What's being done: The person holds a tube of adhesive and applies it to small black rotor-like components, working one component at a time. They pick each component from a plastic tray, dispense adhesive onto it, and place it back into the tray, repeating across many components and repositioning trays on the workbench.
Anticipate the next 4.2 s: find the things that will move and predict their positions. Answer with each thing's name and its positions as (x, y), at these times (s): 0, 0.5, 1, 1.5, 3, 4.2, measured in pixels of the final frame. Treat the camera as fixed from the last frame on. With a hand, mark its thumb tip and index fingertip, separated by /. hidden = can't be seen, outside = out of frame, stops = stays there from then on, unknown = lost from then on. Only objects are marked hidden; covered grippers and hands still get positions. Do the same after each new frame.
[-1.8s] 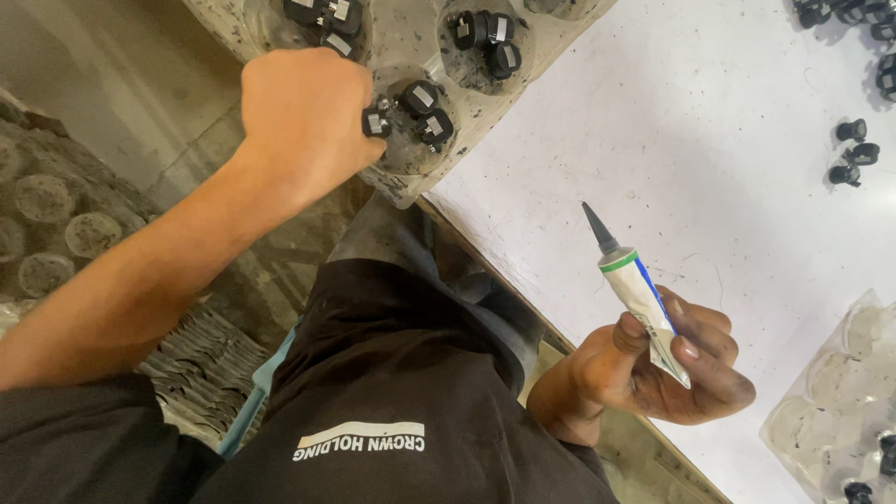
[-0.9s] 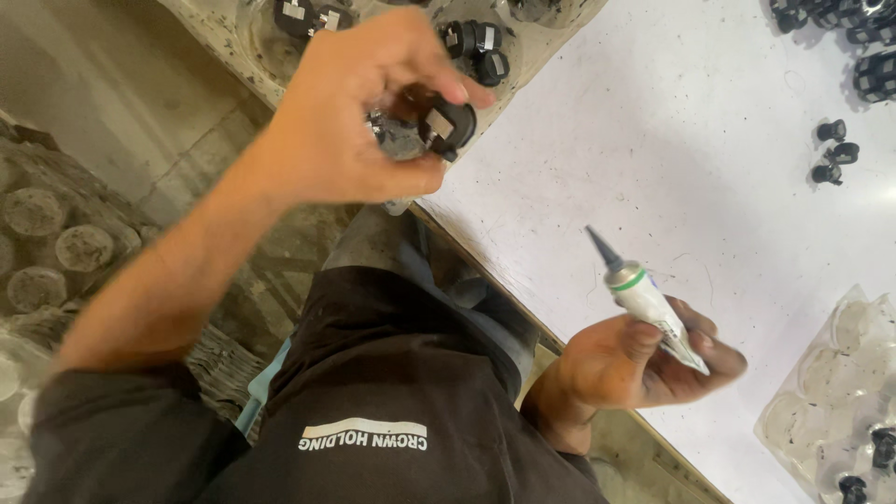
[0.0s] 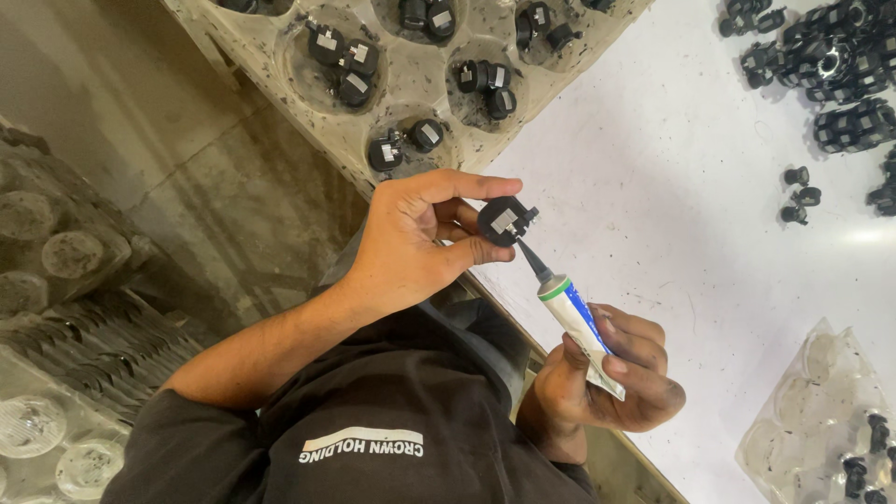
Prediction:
white and blue adhesive tube: (575, 321) (576, 313) (574, 315) (589, 305) (607, 309) (598, 316)
small black coil component: (504, 221) (505, 225) (502, 221) (517, 239) (421, 177) hidden
small black coil component: (426, 134) (426, 134) (426, 134) (426, 134) (426, 134) (487, 225)
left hand: (503, 249)/(513, 192) (501, 252)/(515, 199) (503, 251)/(514, 195) (505, 257)/(527, 220) (401, 188)/(426, 163) (493, 242)/(473, 195)
right hand: (574, 323)/(622, 357) (579, 312)/(624, 350) (579, 314)/(625, 353) (597, 308)/(641, 347) (610, 319)/(654, 353) (611, 339)/(656, 356)

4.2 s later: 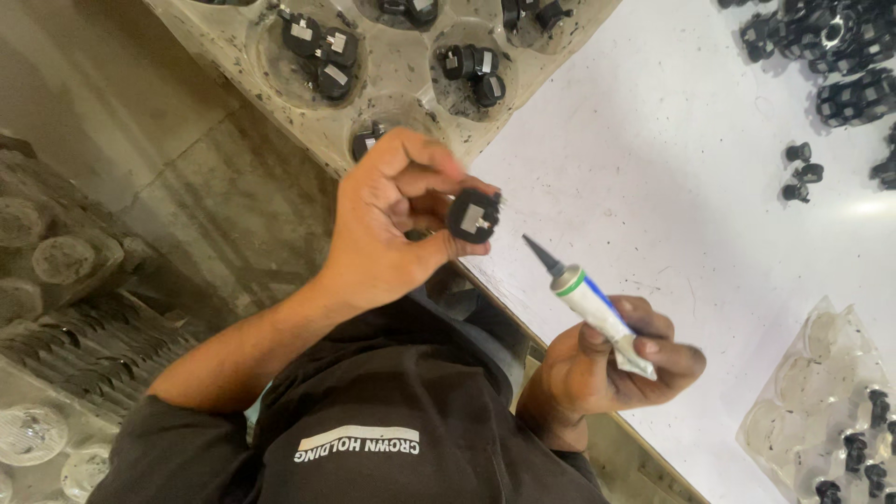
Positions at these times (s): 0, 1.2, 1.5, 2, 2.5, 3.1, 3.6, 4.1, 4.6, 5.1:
white and blue adhesive tube: (591, 304) (571, 321) (570, 317) (577, 314) (576, 311) (600, 317) (586, 318) (589, 313) (589, 289) (623, 296)
small black coil component: (473, 216) (491, 227) (488, 223) (502, 250) (495, 245) (441, 118) (425, 129) (417, 127) stops
small black coil component: (456, 62) (456, 62) (456, 62) (456, 62) (456, 62) (456, 62) (456, 62) (471, 94) (486, 127) (501, 162)
left hand: (480, 233)/(456, 186) (494, 256)/(509, 195) (497, 259)/(510, 195) (493, 271)/(518, 225) (486, 264)/(510, 225) (443, 138)/(441, 89) (395, 111)/(429, 112) (429, 106)/(468, 83) (454, 75)/(470, 52) (503, 200)/(503, 157)
right hand: (604, 327)/(650, 342) (567, 327)/(612, 357) (572, 324)/(620, 355) (584, 317)/(633, 358) (580, 318)/(630, 351) (605, 325)/(655, 362) (587, 331)/(634, 361) (592, 323)/(636, 355) (588, 300)/(634, 327) (631, 317)/(668, 324)

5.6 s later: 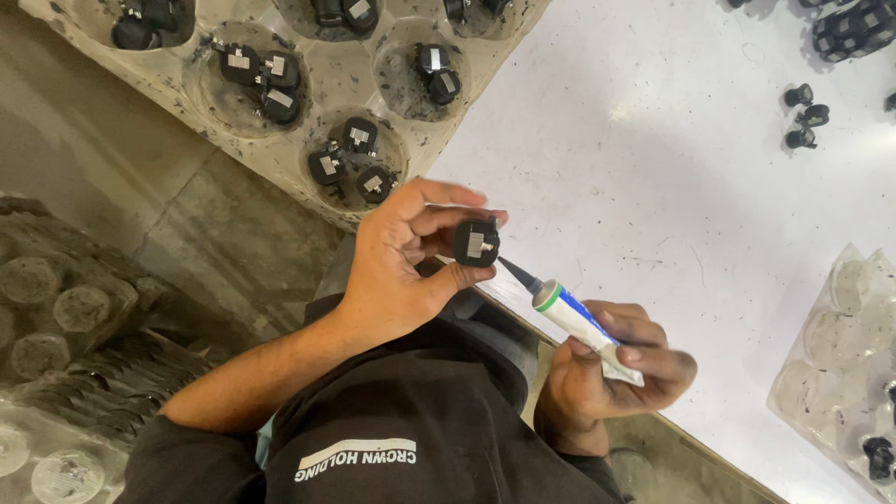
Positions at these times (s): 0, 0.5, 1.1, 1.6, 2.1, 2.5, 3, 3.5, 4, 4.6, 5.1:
white and blue adhesive tube: (574, 318) (561, 334) (560, 333) (562, 333) (566, 332) (563, 328) (623, 322) (657, 299) (643, 303) (628, 296) (642, 294)
small black coil component: (476, 242) (477, 249) (482, 250) (480, 246) (493, 273) (487, 271) (436, 139) (424, 120) (416, 105) (405, 87) (405, 87)
small black coil component: (444, 87) (444, 87) (444, 87) (444, 87) (444, 87) (444, 87) (444, 87) (444, 87) (455, 98) (434, 167) (488, 249)
left hand: (488, 269)/(472, 213) (480, 269)/(483, 217) (484, 275)/(491, 219) (482, 276)/(488, 218) (483, 295)/(501, 248) (475, 287)/(496, 247) (440, 165)/(432, 120) (410, 97)/(399, 79) (458, 98)/(463, 81) (457, 203)/(429, 158) (492, 269)/(500, 229)
right hand: (588, 333)/(632, 347) (562, 348)/(614, 370) (548, 351)/(611, 368) (561, 345)/(619, 368) (587, 334)/(630, 369) (569, 344)/(623, 367) (634, 330)/(677, 370) (658, 307)/(712, 336) (650, 316)/(698, 342) (642, 315)/(682, 326) (649, 308)/(681, 302)

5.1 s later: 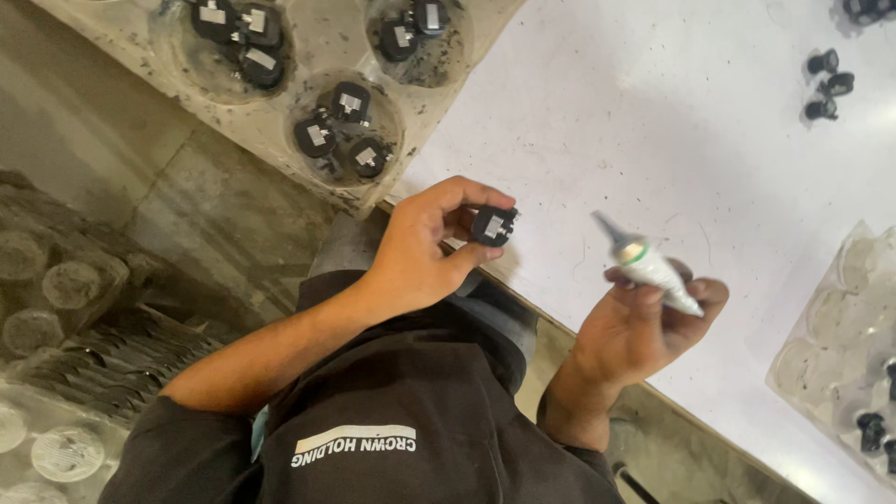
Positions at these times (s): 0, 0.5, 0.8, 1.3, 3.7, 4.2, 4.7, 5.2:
white and blue adhesive tube: (652, 273) (618, 346) (606, 347) (597, 342) (621, 261) (528, 109) (553, 122) (610, 230)
small black coil component: (491, 225) (553, 252) (553, 263) (541, 260) (748, 334) stops
clear plastic tray of small components: (308, 63) (308, 63) (308, 63) (308, 63) (308, 63) (335, 70) (351, 74) (483, 136)
left hand: (493, 246)/(501, 203) (538, 272)/(555, 227) (542, 285)/(561, 234) (533, 285)/(555, 235) unknown
right hand: (659, 288)/(693, 282) (625, 352)/(666, 381) (613, 350)/(653, 384) (607, 337)/(645, 375) (632, 275)/(665, 279) (536, 121)/(551, 116) (551, 143)/(550, 148) (612, 246)/(599, 235)

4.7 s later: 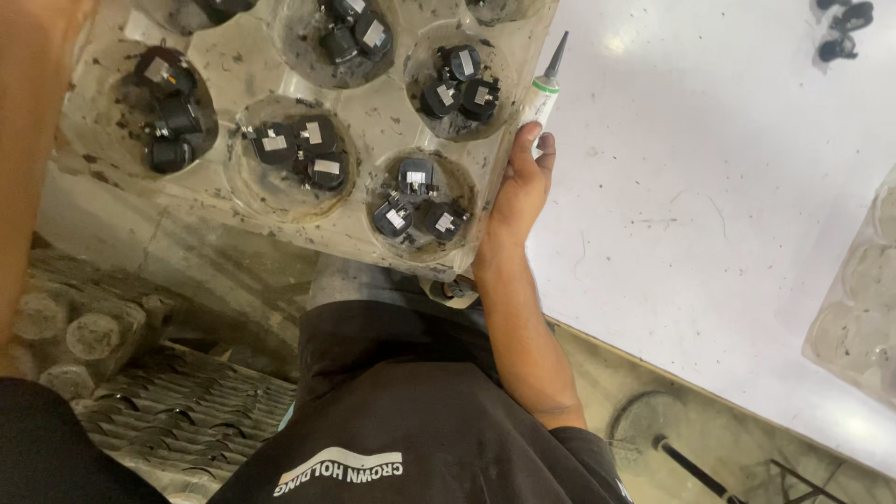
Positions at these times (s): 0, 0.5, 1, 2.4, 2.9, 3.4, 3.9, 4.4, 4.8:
white and blue adhesive tube: (536, 109) (613, 215) (742, 306) (614, 309) (585, 339) (559, 378) stops
clear plastic tray of small components: (308, 98) (439, 135) (615, 215) (725, 210) stops
black ring-shaped stator: hidden hidden hidden (356, 145) (432, 281) (474, 289) (485, 308) (496, 296) (482, 297)
left hand: outside/(169, 5) outside/(265, 49) (512, 101)/(477, 134) (388, 179)/(342, 158) (438, 349)/(417, 246) (454, 313)/(489, 272) (481, 325)/(512, 289) (484, 303)/(514, 278) (463, 293)/(497, 266)
right hand: (535, 133)/(538, 135) (616, 232)/(602, 220) (743, 320)/(713, 299) (619, 334)/(641, 341) (582, 358)/(615, 372) (557, 384)/(591, 420) (546, 376)/(561, 416) (556, 377)/(564, 415) (556, 371)/(569, 418)

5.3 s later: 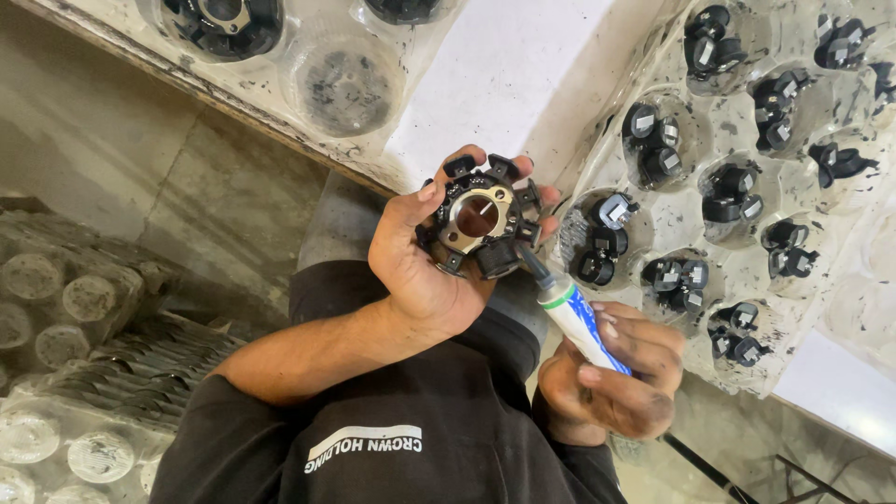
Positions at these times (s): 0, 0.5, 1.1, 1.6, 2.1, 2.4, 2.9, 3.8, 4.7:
white and blue adhesive tube: (577, 321) (566, 318) (590, 309) (582, 309) (639, 326) (634, 316) (575, 318) (567, 328) (570, 320)
black ring-shaped stator: (479, 216) (472, 215) (374, 118) (369, 93) (358, 90) (349, 88) stops
black ring-shaped stator: (403, 7) (403, 7) (403, 7) (403, 7) (453, 21) (510, 218) (503, 232) (493, 247) (460, 227)
left hand: (424, 188)/(478, 159) (424, 180)/(477, 161) (307, 94)/(353, 64) (368, 28)/(366, 20) (472, 20)/outside (474, 239)/(463, 172) (456, 202)/(500, 143) (489, 226)/(523, 193) (415, 183)/(475, 167)
right hand: (571, 323)/(601, 363) (555, 311)/(585, 356) (589, 312)/(623, 352) (576, 314)/(616, 351) (643, 349)/(677, 373) (639, 338)/(674, 355) (588, 320)/(610, 354) (567, 309)/(589, 358) (561, 310)/(592, 357)

